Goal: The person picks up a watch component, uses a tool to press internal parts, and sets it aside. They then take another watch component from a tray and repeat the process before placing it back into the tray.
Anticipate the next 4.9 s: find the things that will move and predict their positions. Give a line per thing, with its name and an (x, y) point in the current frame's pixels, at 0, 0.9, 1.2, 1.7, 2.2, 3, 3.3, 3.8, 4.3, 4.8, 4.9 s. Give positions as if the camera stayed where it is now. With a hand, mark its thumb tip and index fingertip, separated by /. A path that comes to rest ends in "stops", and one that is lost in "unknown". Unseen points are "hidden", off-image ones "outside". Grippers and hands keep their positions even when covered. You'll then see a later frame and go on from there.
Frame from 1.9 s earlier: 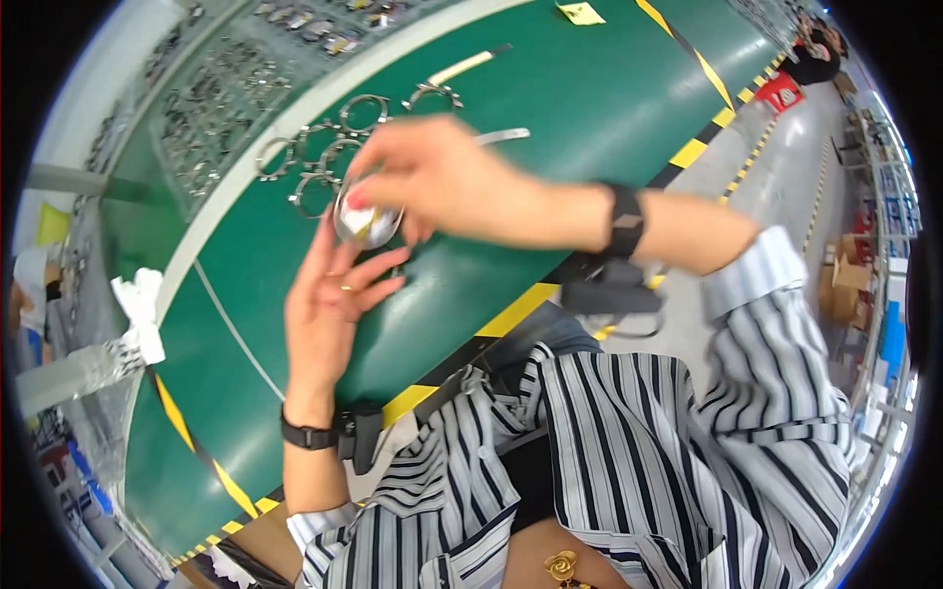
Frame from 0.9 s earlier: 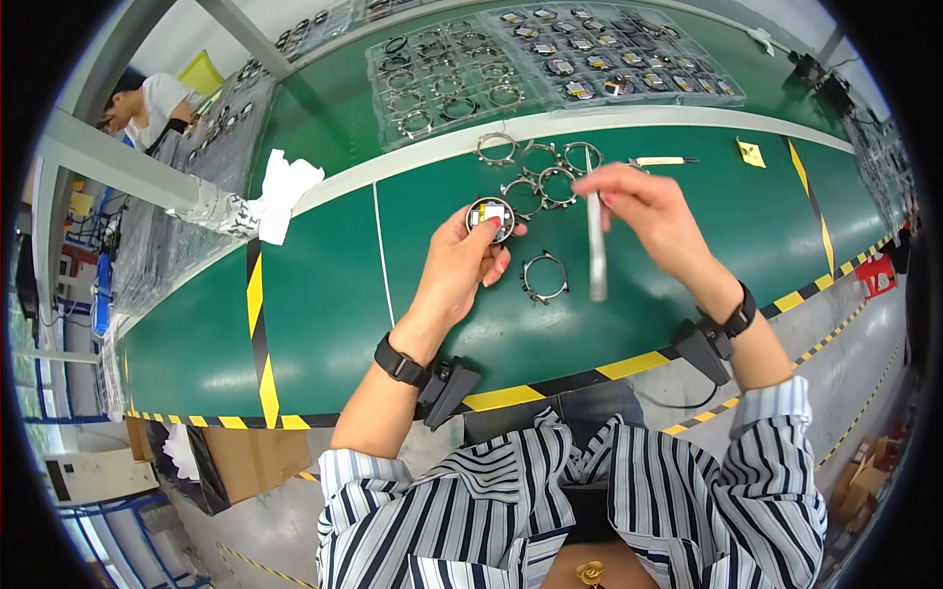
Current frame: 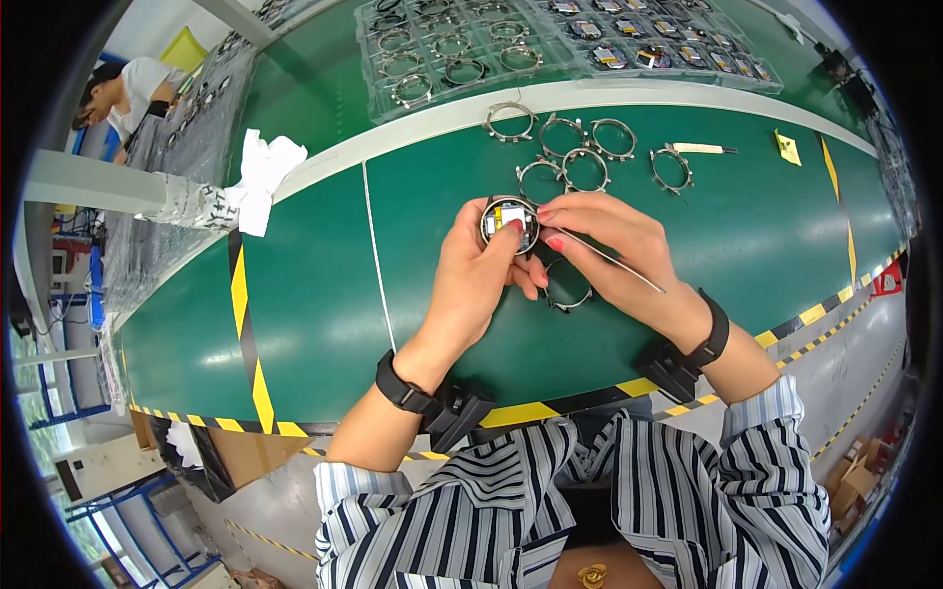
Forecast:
round watch module with battery: (510, 224) (513, 233) (509, 232) (510, 236) (506, 231) (524, 219) (534, 226) (529, 231) (477, 180) (529, 215) (535, 213)
dark metal watch case ring: (510, 225) (515, 234) (511, 233) (515, 239) (513, 238) (530, 233) (543, 234) (550, 235) (492, 180) (549, 211) (553, 211)
metal tweezers: (601, 255) (595, 277) (583, 291) (584, 300) (588, 300) (573, 252) (587, 259) (624, 273) (662, 252) (677, 269) (677, 269)
left hand: (512, 222)/(521, 212) (519, 224)/(528, 223) (511, 225)/(527, 225) (513, 243)/(518, 244) (515, 241)/(518, 239) (490, 211)/(538, 189) (529, 234)/(550, 200) (531, 257)/(537, 185) (476, 195)/(463, 146) (526, 251)/(510, 189) (539, 252)/(527, 187)
right hand: (567, 238)/(552, 221) (558, 257)/(546, 235) (557, 268)/(544, 240) (551, 271)/(541, 245) (543, 257)/(533, 239) (554, 241)/(550, 215) (562, 243)/(556, 220) (573, 253)/(571, 231) (654, 231)/(646, 209) (538, 248)/(520, 186) (551, 231)/(533, 177)

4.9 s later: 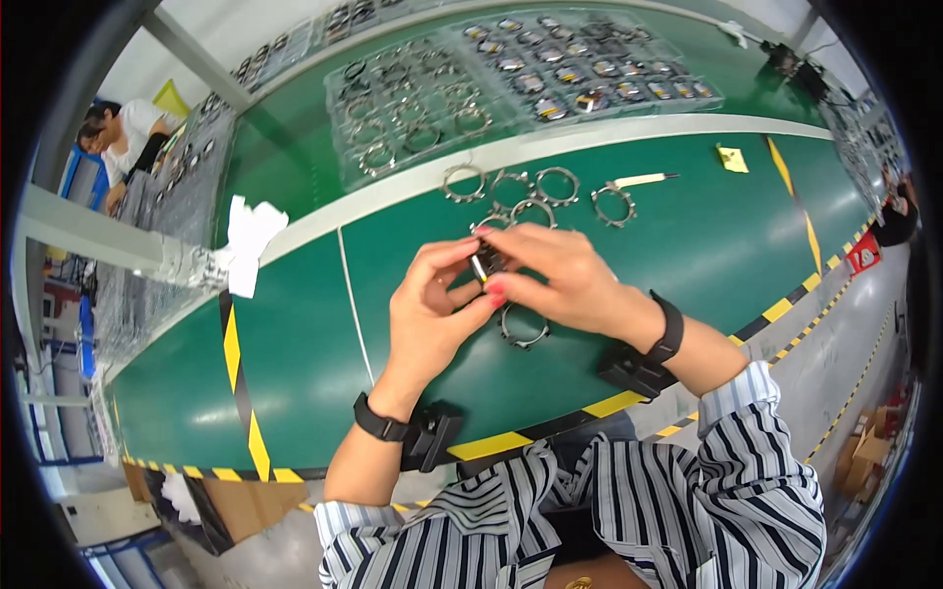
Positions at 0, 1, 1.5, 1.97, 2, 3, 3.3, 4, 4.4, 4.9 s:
round watch module with battery: (488, 265) (456, 254) (470, 259) (476, 259) (477, 259) (471, 263) (472, 265) (469, 264) (483, 274) (479, 269)
dark metal watch case ring: (495, 262) (555, 238) (538, 302) stops
left hand: (495, 298)/(477, 243) (453, 261)/(454, 224) (462, 266)/(468, 232) (471, 270)/(469, 233) (473, 271)/(470, 234) (464, 270)/(463, 243) (471, 273)/(463, 239) (466, 272)/(458, 243) (485, 286)/(469, 246) (478, 278)/(466, 243)
right hand: (503, 279)/(482, 234) (593, 198)/(566, 172) (523, 249)/(512, 236) (517, 256)/(508, 251) (517, 257)/(508, 251) (518, 264)/(512, 262) (512, 269)/(503, 263) (512, 264)/(508, 268) (512, 272)/(515, 277) (515, 271)/(521, 275)

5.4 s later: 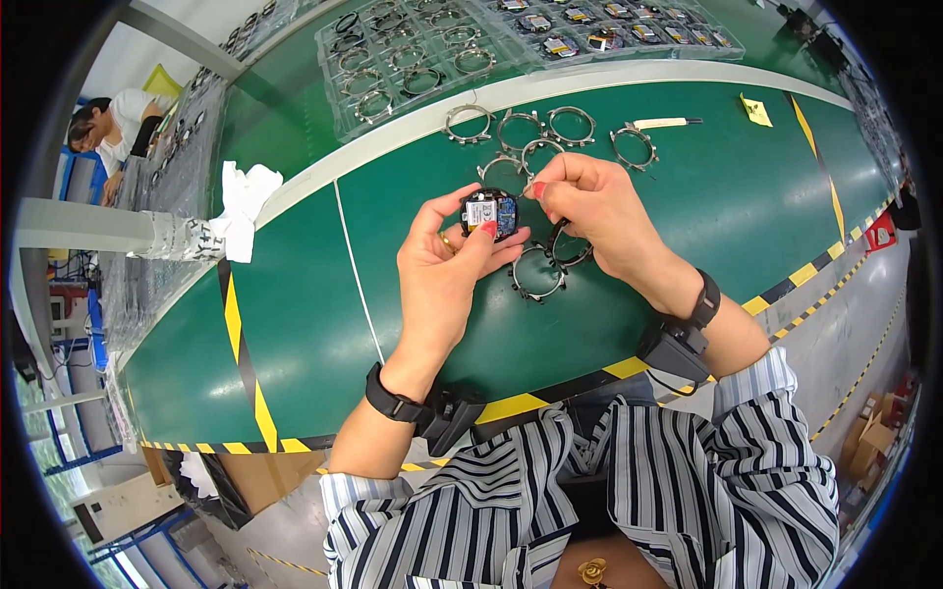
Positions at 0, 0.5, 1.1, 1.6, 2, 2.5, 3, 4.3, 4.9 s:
round watch module with battery: (489, 215) (481, 207) (484, 212) (500, 222) (501, 221) (510, 216) (512, 228) outside outside
left hand: (489, 226)/(481, 189) (475, 218)/(466, 184) (482, 222)/(475, 186) (493, 230)/(494, 191) (499, 227)/(496, 201) (500, 223)/(490, 181) (506, 234)/(492, 203) (443, 248)/(452, 238) (456, 231)/(467, 223)
right hand: (538, 185)/(534, 190) (522, 194)/(522, 202) (526, 202)/(526, 208) (545, 167)/(544, 176) (535, 184)/(536, 186) (529, 197)/(522, 189) (527, 198)/(521, 200) outside (563, 76)/(552, 85)

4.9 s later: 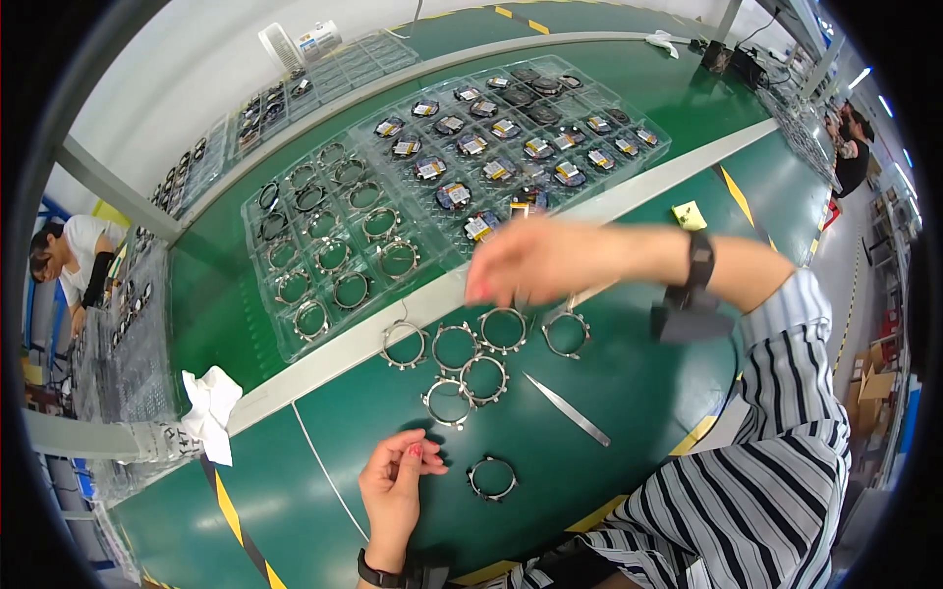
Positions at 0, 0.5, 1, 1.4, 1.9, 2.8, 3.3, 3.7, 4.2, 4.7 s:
metal tweezers: (569, 411) (569, 411) (569, 411) (569, 411) (569, 411) (569, 411) (564, 409) (568, 399) (576, 381) (525, 466)
metal watch case ring with black buttons: (492, 477) (492, 477) (492, 477) (492, 477) (492, 477) (430, 427) (401, 416) stops
open watch with silver case: (544, 113) hidden hidden hidden (515, 101) (543, 366) (524, 382) (453, 435) (435, 437) (425, 450)
open watch with black case: (545, 87) hidden hidden hidden (531, 101) (593, 214) (635, 328) stops
right hand: (488, 287)/(479, 294) (535, 115)/(544, 108) (538, 127)/(549, 110) (521, 85)/(523, 82) (506, 105)/(524, 99) (591, 367)/(590, 356) (599, 434)/(583, 429) (594, 440)/(586, 439) (544, 415)/(527, 414) (508, 468)/(498, 474)

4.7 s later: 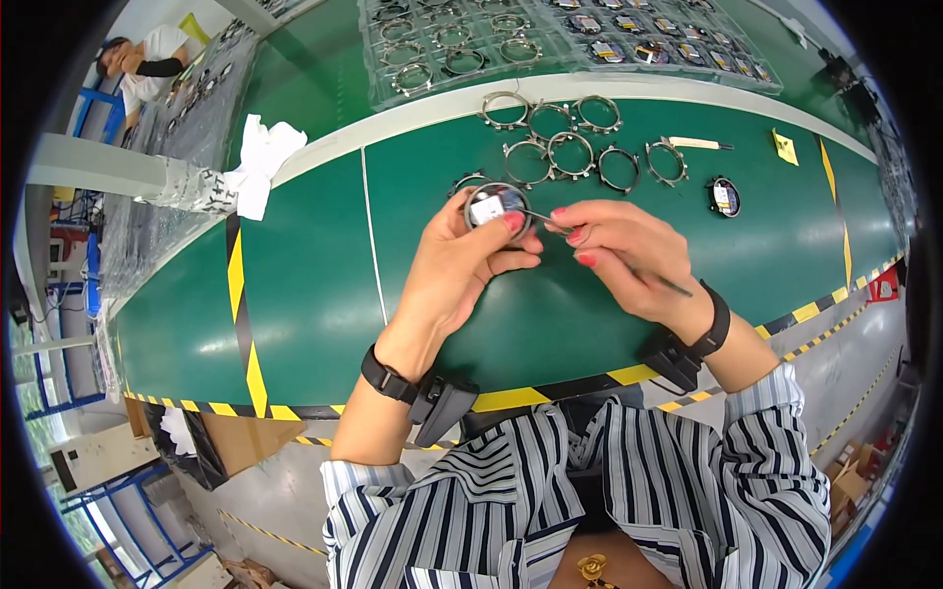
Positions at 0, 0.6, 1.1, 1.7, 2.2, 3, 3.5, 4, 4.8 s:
metal tweezers: (607, 252) (593, 277) (600, 270) (596, 264) (600, 255) (583, 280) (582, 278) (581, 285) (582, 293)
open watch with silver case: (497, 214) (508, 229) (525, 232) (520, 233) (519, 236) (512, 228) stops
left hand: (514, 223)/(519, 203) (523, 226)/(533, 204) (523, 229)/(526, 221) (520, 221)/(517, 225) (522, 223)/(520, 225) (519, 222)/(509, 221) (525, 227)/(525, 228) stops
right hand: (591, 245)/(582, 238) (574, 260)/(560, 250) (574, 250)/(561, 237) (570, 249)/(553, 236) (573, 245)/(556, 234) (557, 254)/(543, 241) (560, 254)/(548, 241) (570, 265)/(551, 241) (567, 267)/(553, 249)

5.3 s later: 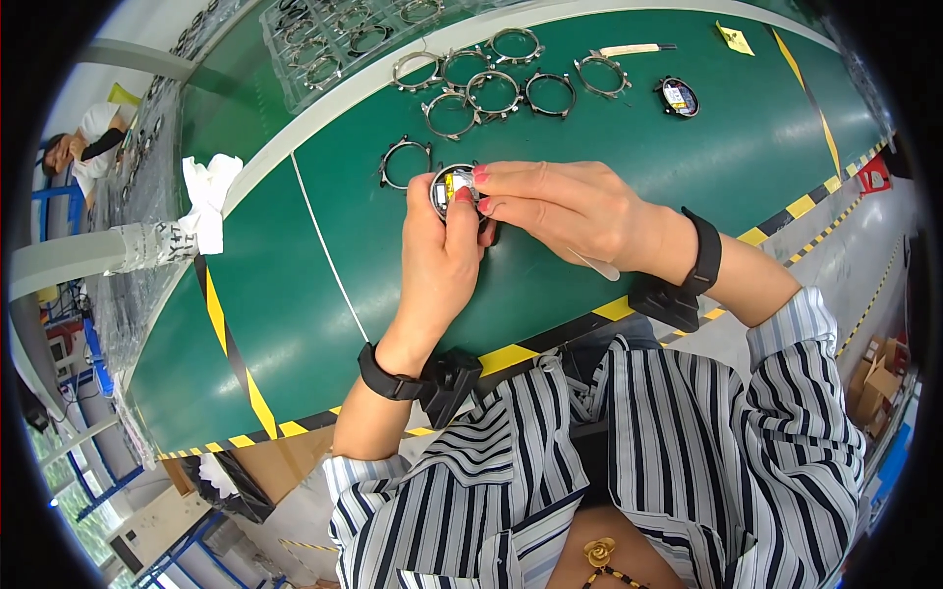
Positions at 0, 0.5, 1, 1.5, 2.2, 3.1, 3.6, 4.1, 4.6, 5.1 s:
metal tweezers: (551, 236) (543, 229) (539, 232) (542, 215) (547, 230) (552, 188) (551, 200) (543, 225) (547, 231) (544, 233)
open watch with silver case: (457, 191) (446, 180) (452, 189) (459, 190) (453, 195) (440, 174) (461, 191) stops
left hand: (465, 189)/(466, 190) (458, 180)/(460, 178) (460, 187)/(460, 187) (454, 184)/(459, 186) (461, 189)/(456, 189) (427, 167)/(432, 167) (465, 185)/(470, 186) (476, 188)/(473, 194) (482, 194)/(472, 196) (474, 188)/(469, 190)
right hand: (520, 213)/(501, 201) (513, 203)/(492, 189) (482, 198)/(482, 182) (491, 190)/(481, 173) (501, 214)/(492, 194) (526, 191)/(517, 169) (513, 196)/(496, 177) (512, 207)/(492, 189) (516, 215)/(494, 193) (520, 215)/(495, 192)

